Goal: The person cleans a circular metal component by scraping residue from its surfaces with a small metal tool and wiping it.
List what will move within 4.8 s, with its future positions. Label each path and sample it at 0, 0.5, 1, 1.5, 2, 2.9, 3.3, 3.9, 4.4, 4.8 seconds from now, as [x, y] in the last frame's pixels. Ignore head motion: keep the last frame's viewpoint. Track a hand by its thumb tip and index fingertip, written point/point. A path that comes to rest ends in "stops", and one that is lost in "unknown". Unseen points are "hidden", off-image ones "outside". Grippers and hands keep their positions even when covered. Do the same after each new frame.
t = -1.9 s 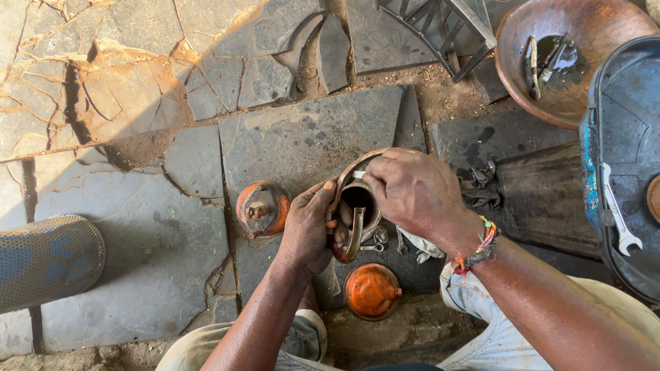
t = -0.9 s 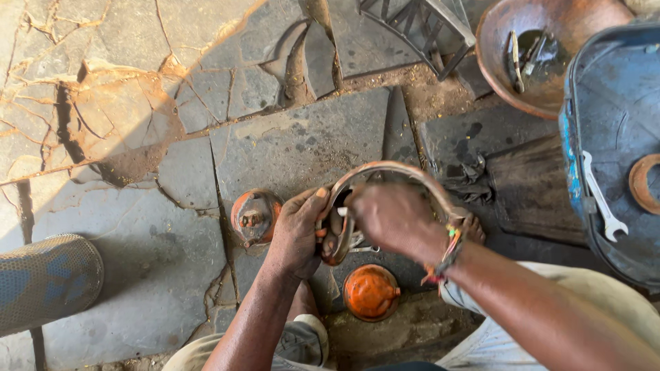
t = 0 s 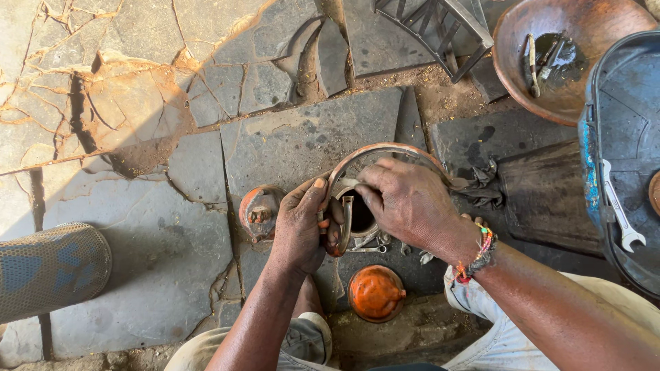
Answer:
small flat metal scraper blade: [349, 183] [355, 172] [342, 186] [353, 170] [338, 188] hidden hidden [344, 202] [340, 199] [344, 181]
left hand: [319, 182]/[342, 184] [316, 179]/[329, 193] [318, 182]/[332, 194] [312, 175]/[326, 193] [316, 180]/[334, 190] [324, 187]/[343, 200] [325, 184]/[342, 199] [320, 183]/[335, 194] [321, 181]/[329, 199] [318, 182]/[327, 200]
right hand: [360, 196]/[364, 190] [368, 184]/[360, 171] [359, 191]/[355, 184] [368, 180]/[365, 171] [354, 194]/[347, 186] [357, 205]/[356, 206] [365, 207]/[361, 206] [358, 206]/[361, 207] [354, 199]/[361, 204] [353, 199]/[360, 203]

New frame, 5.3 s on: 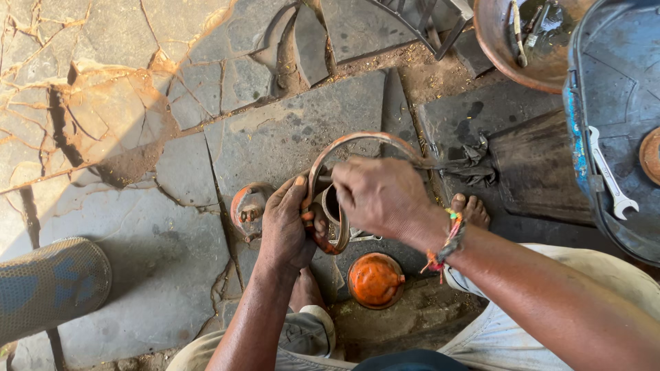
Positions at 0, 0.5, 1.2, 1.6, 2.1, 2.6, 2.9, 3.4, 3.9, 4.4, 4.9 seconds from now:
orange hinged metal ring clamp: [313, 180] [313, 184] [337, 198] [336, 194] [334, 191] [333, 192] [340, 197] [340, 190] [338, 180] [317, 177] [313, 188]
small flat metal scraper blade: [325, 178] [338, 167] [356, 152] [341, 199] [337, 203] [333, 208] hidden hidden hidden [370, 164] [381, 118]
left hand: [298, 177]/[312, 189] [300, 181]/[321, 172] [326, 191]/[340, 191] [327, 191]/[343, 189] [322, 190]/[336, 192] [321, 184]/[335, 189] [329, 191]/[347, 180] [330, 196]/[345, 179] [329, 195]/[339, 183] [306, 183]/[321, 165] [296, 191]/[320, 211]
right hand: [339, 185]/[350, 190] [351, 184]/[354, 189] [371, 161]/[374, 156] [352, 198]/[357, 199] [352, 200]/[360, 207] [349, 206]/[361, 214] [377, 145]/[385, 147] [365, 181]/[370, 191] [361, 176]/[370, 188] [387, 171]/[393, 174] [383, 133]/[390, 133]

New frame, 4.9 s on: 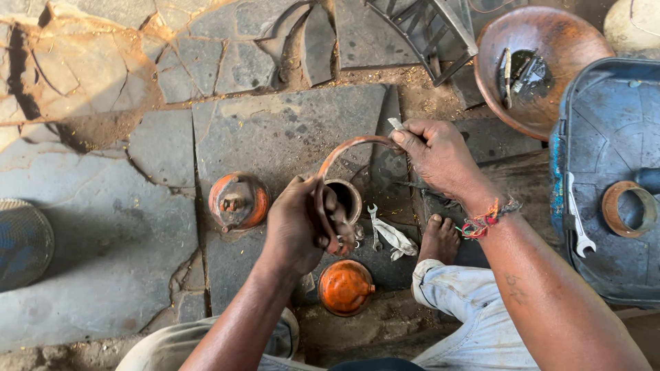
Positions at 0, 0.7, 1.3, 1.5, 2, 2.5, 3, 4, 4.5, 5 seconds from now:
orange hinged metal ring clamp: [322, 180] [329, 179] [325, 174] [325, 171] [315, 179] [335, 192] [341, 224] [328, 163] [339, 246] [314, 262]
small flat metal scraper blade: [396, 125] [375, 145] [358, 162] [370, 153] [395, 135] [387, 131] [366, 150] [355, 145] [347, 141] [355, 153]
left hand: [309, 180]/[330, 203] [315, 177]/[329, 207] [311, 174]/[328, 202] [309, 173]/[324, 200] [298, 169]/[317, 192] [356, 190]/[334, 158] [320, 162]/[319, 143] [328, 164]/[314, 139] [324, 168]/[326, 151] [324, 173]/[347, 184]
right hand: [397, 140]/[401, 140] [356, 177]/[359, 188] [366, 179]/[368, 182] [373, 168]/[378, 174] [391, 136]/[380, 139] [377, 148]/[369, 156] [371, 166]/[356, 164] [347, 165]/[336, 160] [365, 153]/[356, 139] [366, 176]/[362, 148]

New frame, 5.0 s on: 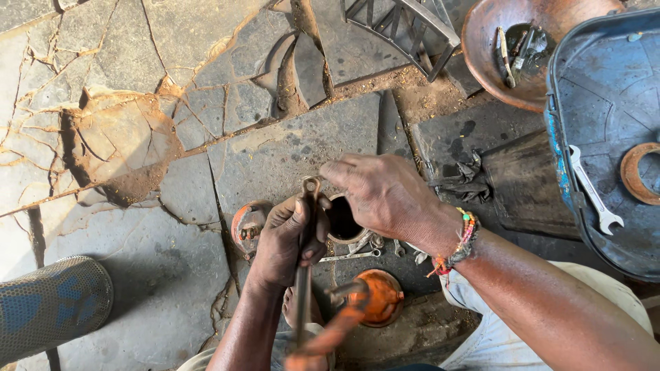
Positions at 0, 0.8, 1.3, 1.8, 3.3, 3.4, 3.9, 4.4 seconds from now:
orange hinged metal ring clamp: [303, 286] [324, 288] [352, 284] [319, 304] [320, 301] [324, 305] [295, 300] [285, 291]
small flat metal scraper blade: [321, 178] [319, 178] [321, 183] hidden [336, 197] [331, 196] [346, 223] [343, 228]
left hand: [301, 200]/[327, 206] [311, 194]/[322, 207] [312, 199]/[316, 203] [324, 206]/[332, 218] [332, 209]/[340, 221] [331, 213]/[338, 224] [340, 240]/[344, 264] [336, 240]/[346, 264]
right hand: [335, 198]/[326, 173] [337, 187]/[336, 180] [332, 190]/[340, 192] [334, 198]/[341, 198] [357, 201]/[347, 193] [355, 201]/[342, 196] [362, 221]/[359, 225] [354, 227]/[348, 227]

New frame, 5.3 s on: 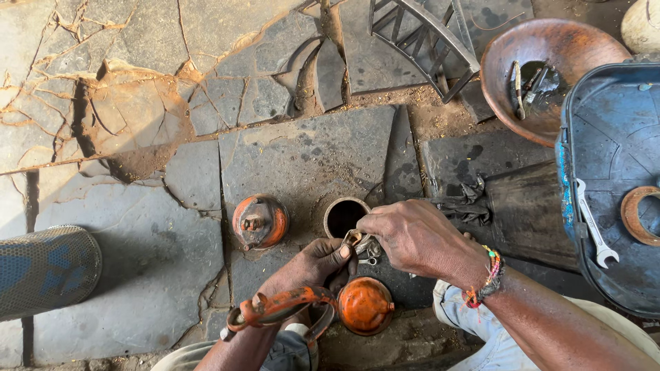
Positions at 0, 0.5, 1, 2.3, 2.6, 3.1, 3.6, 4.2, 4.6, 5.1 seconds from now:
orange hinged metal ring clamp: [294, 298] [298, 291] [335, 300] [341, 291] [353, 283] [325, 298] [327, 288] [343, 291] [347, 280] [335, 245]
small flat metal scraper blade: [356, 233] [367, 201] [350, 200] [344, 195] [340, 197] [338, 196] [345, 190] [339, 196] [339, 196] [344, 183]
left hand: [349, 247]/[350, 271] [348, 230]/[353, 251] [334, 211]/[333, 216] [330, 200]/[333, 212] [330, 203]/[326, 215] [338, 208]/[346, 225] [328, 200]/[336, 217] [340, 202]/[345, 217] [329, 203]/[325, 211] [328, 197]/[319, 197]
right hand: [382, 230]/[363, 227] [377, 208]/[368, 201] [365, 208]/[363, 201] [354, 207]/[352, 205] [345, 207]/[347, 203] [343, 205]/[348, 210] [360, 200]/[354, 188] [356, 210]/[355, 212] [346, 204]/[351, 211] [354, 199]/[345, 197]

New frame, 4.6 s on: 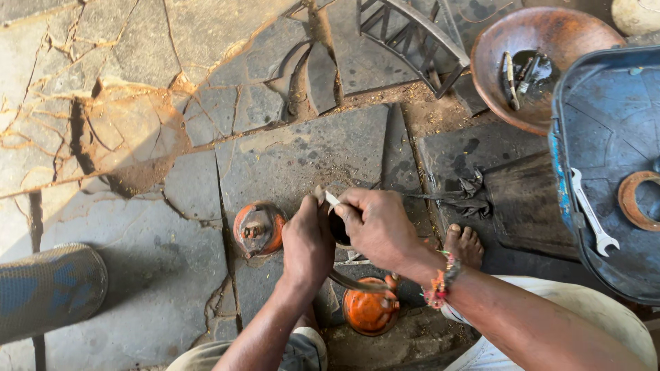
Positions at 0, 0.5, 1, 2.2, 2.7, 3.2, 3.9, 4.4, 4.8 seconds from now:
orange hinged metal ring clamp: [345, 282] [331, 248] [331, 255] [307, 229] [298, 251] [319, 284] [344, 280] [352, 272] [351, 290]
small flat metal scraper blade: [332, 199] [337, 185] [343, 196] [353, 190] [340, 231] [326, 275] [338, 196] stops
left hand: [324, 207]/[320, 215] [322, 200]/[314, 201] [336, 212]/[327, 208] [311, 222]/[301, 202] [256, 208]/[254, 193] [287, 188]/[295, 183] [310, 195]/[316, 198] [324, 204]/[323, 198] [330, 201]/[336, 205]
right hand: [340, 207]/[345, 213] [348, 201]/[339, 199] [350, 202]/[341, 205] [355, 204]/[357, 205] [339, 248]/[345, 239] [340, 275]/[334, 284] [347, 210]/[342, 202] [339, 210]/[342, 208] [343, 204]/[346, 205]

